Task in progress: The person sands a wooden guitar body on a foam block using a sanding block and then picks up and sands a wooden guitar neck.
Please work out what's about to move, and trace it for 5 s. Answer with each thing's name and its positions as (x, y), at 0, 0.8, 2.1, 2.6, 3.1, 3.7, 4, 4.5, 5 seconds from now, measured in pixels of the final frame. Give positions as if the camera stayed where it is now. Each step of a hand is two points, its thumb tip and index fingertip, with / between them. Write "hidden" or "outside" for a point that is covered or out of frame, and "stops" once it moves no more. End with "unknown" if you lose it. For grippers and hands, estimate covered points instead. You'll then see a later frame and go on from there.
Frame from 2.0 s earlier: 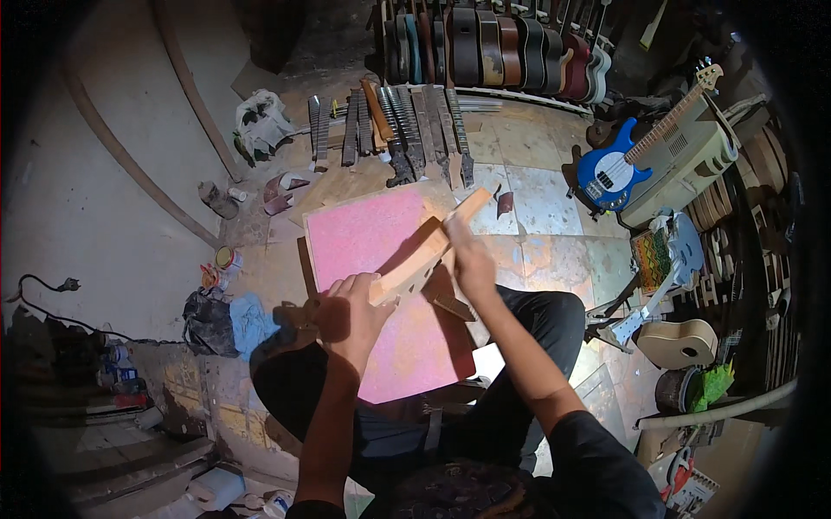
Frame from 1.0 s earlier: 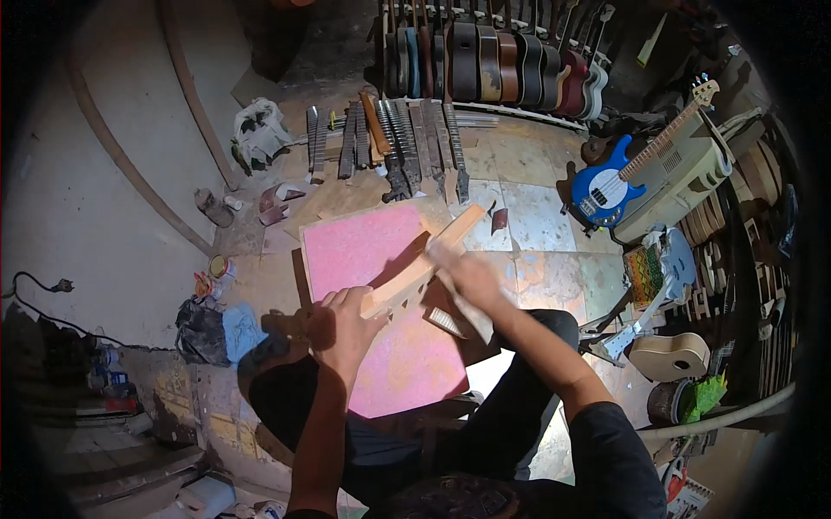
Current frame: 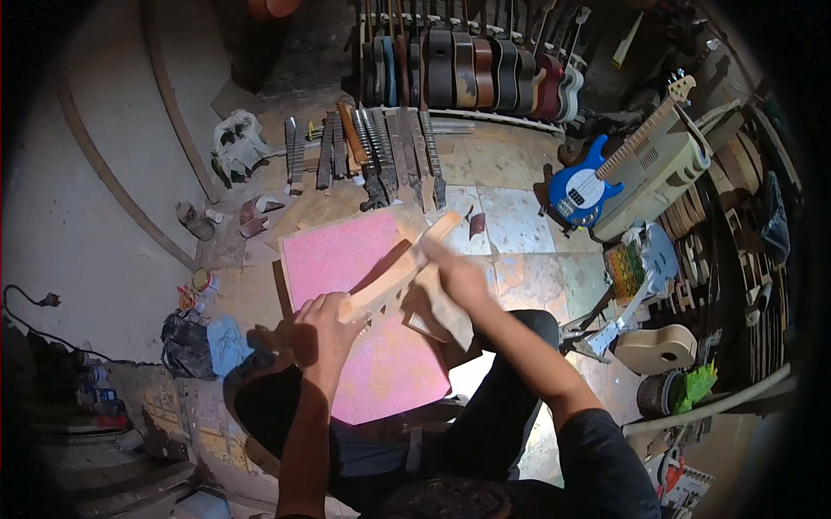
small sandpaper block: (426, 248) (437, 232) (434, 256) (414, 282) (447, 240) (447, 237) (443, 245) (421, 237) (381, 271)
left hand: (358, 319)/(343, 299) (365, 325)/(348, 306) (379, 331)/(360, 316) (377, 331)/(359, 316) (375, 327)/(357, 310) (371, 322)/(352, 306) (369, 320)/(348, 305) (355, 305)/(332, 294) (348, 305)/(326, 294)
right hand: (444, 267)/(421, 241) (446, 278)/(431, 243) (440, 288)/(426, 261) (444, 300)/(418, 275) (459, 274)/(443, 245) (459, 270)/(444, 238) (456, 273)/(438, 242) (436, 266)/(421, 234) (390, 308)/(381, 270)

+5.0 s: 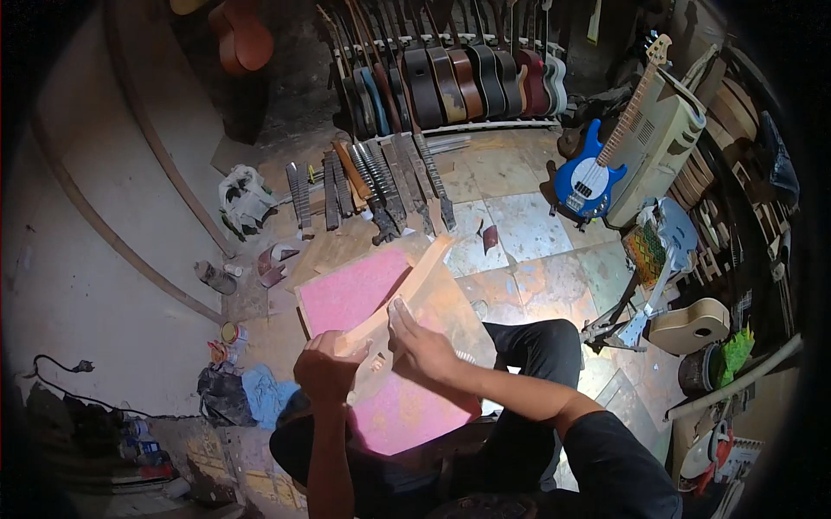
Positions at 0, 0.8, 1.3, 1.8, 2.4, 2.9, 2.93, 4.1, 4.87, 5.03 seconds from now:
unfinished wooden guitar body: (384, 327) (402, 335) (398, 335) (401, 340) (404, 338) (403, 343) (403, 344) (405, 340) stops
small sandpaper block: (395, 308) (427, 303) (420, 310) (433, 300) (456, 272) (455, 269) (454, 273) (446, 295) (437, 315) (453, 292)
left hand: (366, 346)/(343, 338) (391, 358)/(370, 350) (392, 358)/(370, 350) (398, 361)/(376, 353) (404, 365)/(379, 357) (413, 362)/(386, 350) (413, 362)/(386, 351) (411, 362)/(385, 355) stops
right hand: (409, 341)/(395, 307) (452, 314)/(430, 294) (442, 332)/(419, 308) (457, 327)/(430, 306) (475, 302)/(456, 271) (468, 302)/(453, 282) (468, 304)/(452, 285) (460, 323)/(438, 307) (458, 323)/(439, 310) (465, 310)/(448, 293)

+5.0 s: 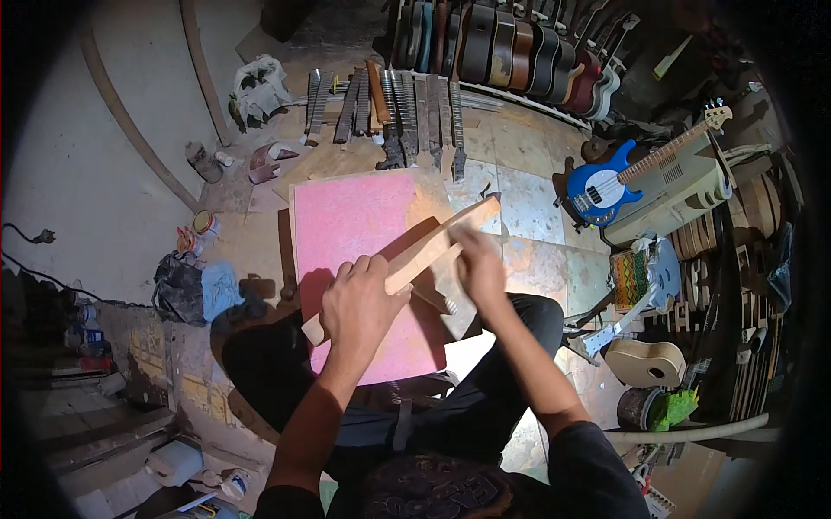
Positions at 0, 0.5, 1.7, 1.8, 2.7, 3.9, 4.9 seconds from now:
small sandpaper block: (458, 234) (443, 238) (476, 226) (477, 230) (437, 255) (480, 208) (425, 239)
left hand: (403, 292)/(378, 279) (398, 287)/(373, 275) (414, 312)/(392, 299) (415, 313)/(392, 300) (402, 293)/(376, 281) (389, 277)/(363, 264) (386, 282)/(366, 268)
right hand: (465, 255)/(454, 233) (452, 259)/(442, 238) (468, 252)/(456, 229) (464, 255)/(453, 235) (461, 274)/(445, 244) (472, 239)/(467, 210) (431, 277)/(414, 243)

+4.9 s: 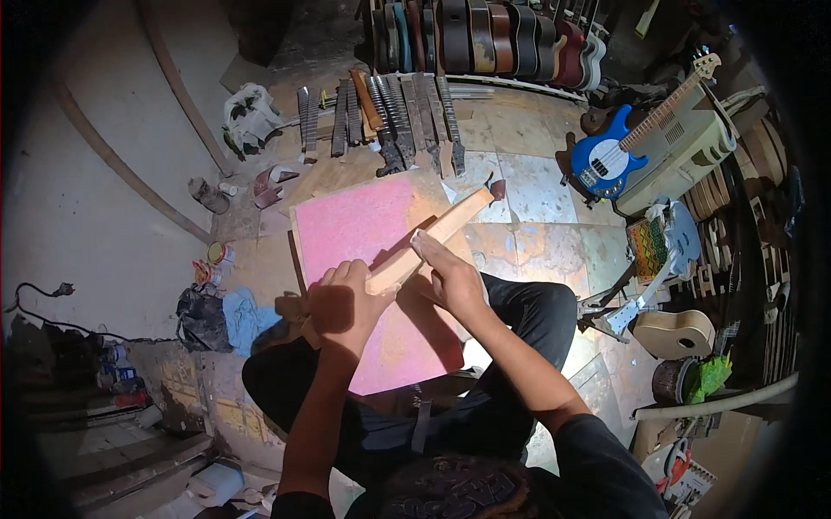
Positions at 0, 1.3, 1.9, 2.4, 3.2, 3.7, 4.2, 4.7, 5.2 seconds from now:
unfinished wooden guitar body: (397, 270) (384, 263) (399, 260) (402, 264) (399, 262) (400, 267) (399, 264) (389, 261) (386, 253)
small sandpaper block: (421, 243) (419, 233) (459, 211) (445, 234) (456, 255) (399, 311) (473, 233) (393, 284) (444, 272)
left hand: (386, 291)/(364, 280) (369, 278)/(342, 270) (385, 285)/(359, 278) (388, 289)/(361, 282) (382, 282)/(352, 277) (385, 288)/(356, 281) (380, 285)/(351, 280) (371, 270)/(341, 266) (353, 245)/(320, 244)
right hand: (432, 280)/(410, 248) (436, 256)/(422, 223) (461, 249)/(444, 217) (460, 255)/(441, 227) (468, 253)/(464, 206) (419, 311)/(393, 260) (484, 243)/(483, 197) (411, 292)/(402, 242) (459, 277)/(452, 252)

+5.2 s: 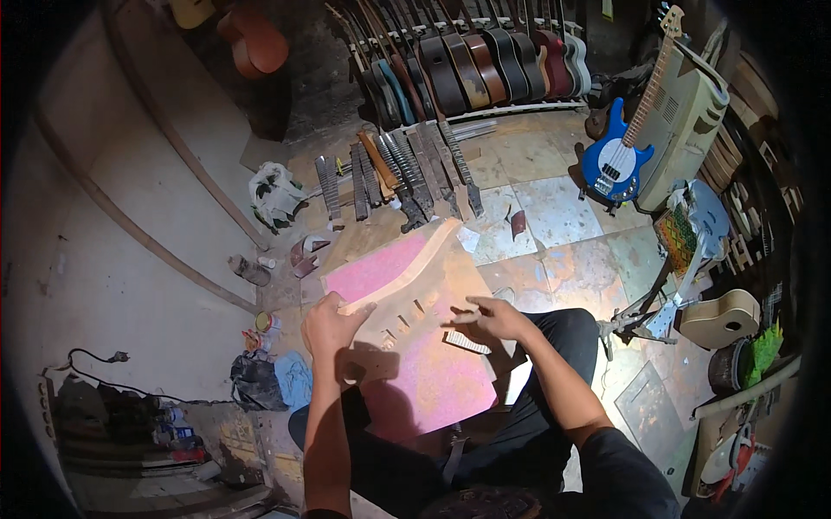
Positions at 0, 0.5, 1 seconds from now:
left hand: (369, 309)/(341, 311) (370, 302)/(356, 302) (443, 270)/(428, 257)
right hand: (478, 320)/(468, 298) (464, 331)/(468, 315) (469, 332)/(466, 315)

